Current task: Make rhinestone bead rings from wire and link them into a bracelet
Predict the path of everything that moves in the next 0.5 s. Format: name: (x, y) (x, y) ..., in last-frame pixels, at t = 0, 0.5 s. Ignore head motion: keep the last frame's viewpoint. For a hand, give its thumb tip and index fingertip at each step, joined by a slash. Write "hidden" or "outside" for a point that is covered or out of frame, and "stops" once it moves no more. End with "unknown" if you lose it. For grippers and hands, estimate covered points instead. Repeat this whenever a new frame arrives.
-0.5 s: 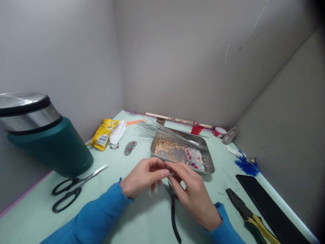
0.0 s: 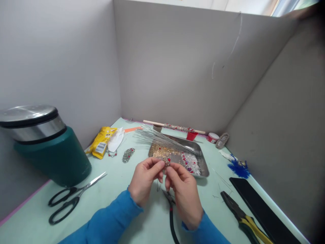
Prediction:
rhinestone bead ring: (167, 163) (169, 153)
left hand: (166, 163)/(165, 167) (168, 151)/(167, 155)
right hand: (169, 166)/(166, 168) (173, 156)/(170, 157)

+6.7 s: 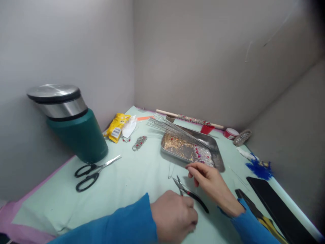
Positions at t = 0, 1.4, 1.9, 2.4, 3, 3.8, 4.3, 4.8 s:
small black-handled pliers: (183, 190) (183, 190) (183, 190) (183, 190) (183, 190) (183, 190) (190, 190) (178, 166)
single thin silver wire: (182, 166) (181, 163) (179, 154) (179, 162) (178, 164) (167, 153) (164, 149) (165, 149)
left hand: (194, 225)/(192, 224) (181, 160)/(178, 166) (173, 152)/(174, 156) (178, 161)/(175, 166) (180, 161)/(177, 165) (176, 155)/(170, 157) (173, 158)/(170, 156) (170, 151)/(169, 151)
right hand: (188, 168)/(186, 171) (192, 177)/(188, 170) (187, 154)/(185, 159) (184, 160)/(182, 164) (181, 169)/(177, 170) (189, 182)/(189, 177) (197, 198)/(190, 191) (181, 166)/(176, 171)

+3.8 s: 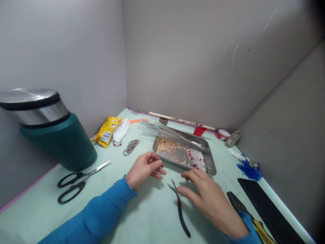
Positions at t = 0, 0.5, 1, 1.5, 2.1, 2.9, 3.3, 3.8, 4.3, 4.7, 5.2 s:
small black-handled pliers: (178, 195) (181, 196) (168, 172) (173, 173) (173, 175) (174, 175) (173, 175) (173, 175) (172, 174) (170, 172) (169, 173)
left hand: (166, 161)/(161, 163) (163, 163)/(159, 161) (160, 157)/(159, 156) (160, 157)/(161, 156) (164, 159)/(160, 158) (165, 158)/(160, 159) (165, 159)/(160, 159) (165, 159)/(160, 161) (164, 158)/(160, 160) (161, 157)/(158, 155) (163, 158)/(164, 158)
right hand: (179, 188)/(180, 182) (189, 205)/(182, 197) (171, 172)/(166, 177) (173, 175)/(170, 175) (173, 178)/(170, 176) (174, 177)/(171, 174) (172, 178)/(170, 175) (172, 179)/(168, 176) (171, 177)/(167, 175) (171, 175)/(169, 183) (171, 174)/(170, 186)

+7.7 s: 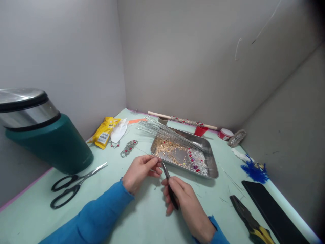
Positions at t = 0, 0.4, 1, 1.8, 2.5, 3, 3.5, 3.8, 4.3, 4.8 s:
small black-handled pliers: (169, 180) (167, 180) (168, 179) (171, 189) (177, 199) (178, 202) stops
single thin silver wire: (156, 157) (155, 157) (156, 162) (155, 157) (158, 159) (185, 122) (203, 110) (209, 113) (207, 116) (184, 154)
left hand: (161, 158)/(163, 161) (160, 158)/(159, 159) (160, 164)/(166, 164) (160, 161)/(163, 162) (159, 158)/(162, 160) (180, 118)/(183, 119) (197, 101)/(200, 102) (207, 98)/(207, 102) (206, 106)/(204, 116) (184, 143)/(187, 147)
right hand: (169, 177)/(162, 186) (168, 179)/(161, 186) (169, 178)/(162, 184) (173, 184)/(170, 202) (187, 198)/(186, 197) (296, 137)/(298, 168) outside (324, 121)/outside (283, 132)/(294, 152) (185, 168)/(190, 175)

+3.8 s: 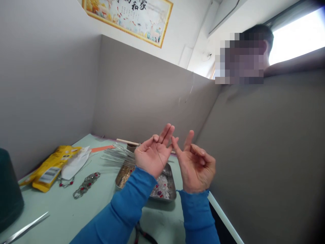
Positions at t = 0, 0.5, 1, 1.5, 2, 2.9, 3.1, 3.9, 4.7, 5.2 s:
single thin silver wire: (157, 149) (158, 151) (147, 181) (139, 198) (134, 161) (145, 155) (140, 164) (109, 135) (137, 195) (136, 202)
left hand: (157, 139)/(156, 143) (158, 143)/(156, 150) (146, 171)/(148, 174) (141, 188)/(142, 192) (133, 155)/(132, 159) (145, 148)/(150, 153) (141, 162)/(146, 166) (111, 141)/(118, 141) (138, 198)/(144, 188) (134, 205)/(146, 194)
right hand: (202, 154)/(208, 166) (193, 159)/(198, 170) (147, 196)/(152, 203) (143, 204)/(150, 210) (180, 169)/(187, 178) (176, 167)/(181, 175) (152, 205)/(158, 212) (153, 242)/outside (139, 197)/(138, 204) (137, 203)/(137, 214)

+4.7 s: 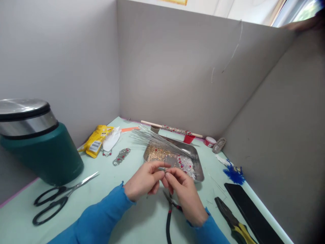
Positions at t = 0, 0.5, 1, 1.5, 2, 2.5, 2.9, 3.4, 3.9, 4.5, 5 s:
single thin silver wire: (165, 170) (163, 176) (172, 165) (177, 167) (167, 171) (171, 171) (169, 175) (169, 172) (170, 174) stops
left hand: (166, 173)/(170, 165) (162, 178)/(173, 171) (150, 159)/(149, 159) (154, 182)/(152, 182) (165, 165)/(163, 165) (168, 168)/(167, 168) (160, 158)/(163, 156) (167, 172)/(170, 173) (169, 174)/(173, 174) stops
right hand: (167, 172)/(166, 178) (165, 177)/(165, 185) (190, 166)/(189, 170) (184, 168)/(181, 173) (171, 177)/(167, 180) (177, 173)/(176, 176) (177, 172)/(177, 178) (174, 174)/(172, 176) (174, 175)/(173, 177) (176, 175)/(174, 177) (177, 174)/(176, 179)

